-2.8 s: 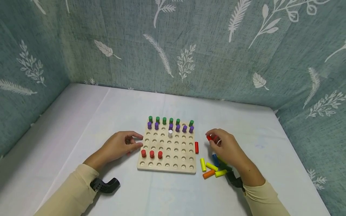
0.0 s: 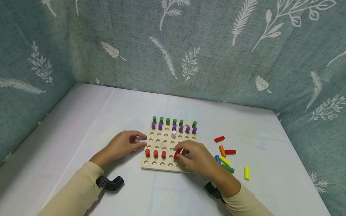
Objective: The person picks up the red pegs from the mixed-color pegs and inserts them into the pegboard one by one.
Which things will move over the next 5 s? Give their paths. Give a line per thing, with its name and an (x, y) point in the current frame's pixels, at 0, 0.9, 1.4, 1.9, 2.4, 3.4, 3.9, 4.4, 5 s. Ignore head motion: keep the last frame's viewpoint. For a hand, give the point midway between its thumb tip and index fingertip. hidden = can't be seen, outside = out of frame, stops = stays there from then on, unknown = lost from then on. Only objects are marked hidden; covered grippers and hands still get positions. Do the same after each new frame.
right hand: (170, 154) (168, 154) (168, 154) (167, 155) (170, 153) (186, 141) (190, 141) (192, 142) (193, 144)

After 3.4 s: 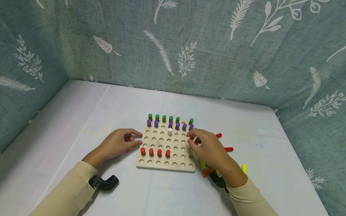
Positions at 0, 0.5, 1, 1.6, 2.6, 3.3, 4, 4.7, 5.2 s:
red peg: (195, 145) (195, 145) (195, 145) (196, 146) (198, 142) (196, 139) (189, 145) (182, 150) (179, 152)
right hand: (182, 139) (187, 139) (189, 140) (189, 142) (191, 138) (188, 139) (181, 143) (177, 147) (174, 149)

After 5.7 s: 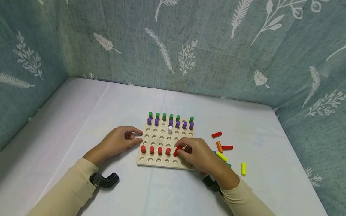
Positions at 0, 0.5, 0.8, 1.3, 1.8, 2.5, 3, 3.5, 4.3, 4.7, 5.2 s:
right hand: (171, 150) (171, 151) (171, 151) (170, 152) (171, 152) (184, 141) (197, 130) (207, 127) (214, 128) (212, 132) (209, 136)

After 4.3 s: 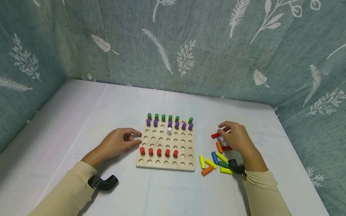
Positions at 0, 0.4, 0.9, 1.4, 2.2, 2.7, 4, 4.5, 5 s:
red peg: (216, 136) (215, 135) (214, 138) (212, 138) (212, 136) (209, 137) (192, 145) (186, 150) (184, 152)
right hand: (213, 129) (211, 133) (209, 137) (205, 138) (205, 137) (202, 134) (187, 143) (182, 148) (180, 151)

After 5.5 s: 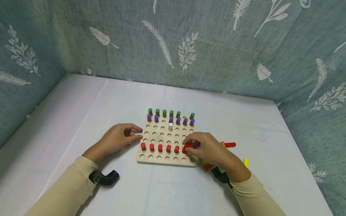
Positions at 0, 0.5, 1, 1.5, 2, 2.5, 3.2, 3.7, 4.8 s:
red peg: (230, 145) (230, 145) (230, 145) hidden hidden hidden (231, 146) (230, 146) (223, 142)
right hand: (180, 148) (178, 151) (182, 148) (197, 146) (214, 142) (219, 141) (220, 144) (220, 141) (213, 141)

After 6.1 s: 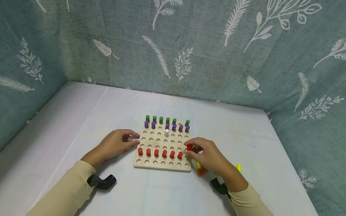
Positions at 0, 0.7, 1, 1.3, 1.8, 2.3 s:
red peg: (189, 148) (189, 154) (189, 154) (188, 152) (189, 154) (189, 156)
right hand: (181, 149) (181, 155) (180, 155) (180, 155) (181, 156) (181, 158)

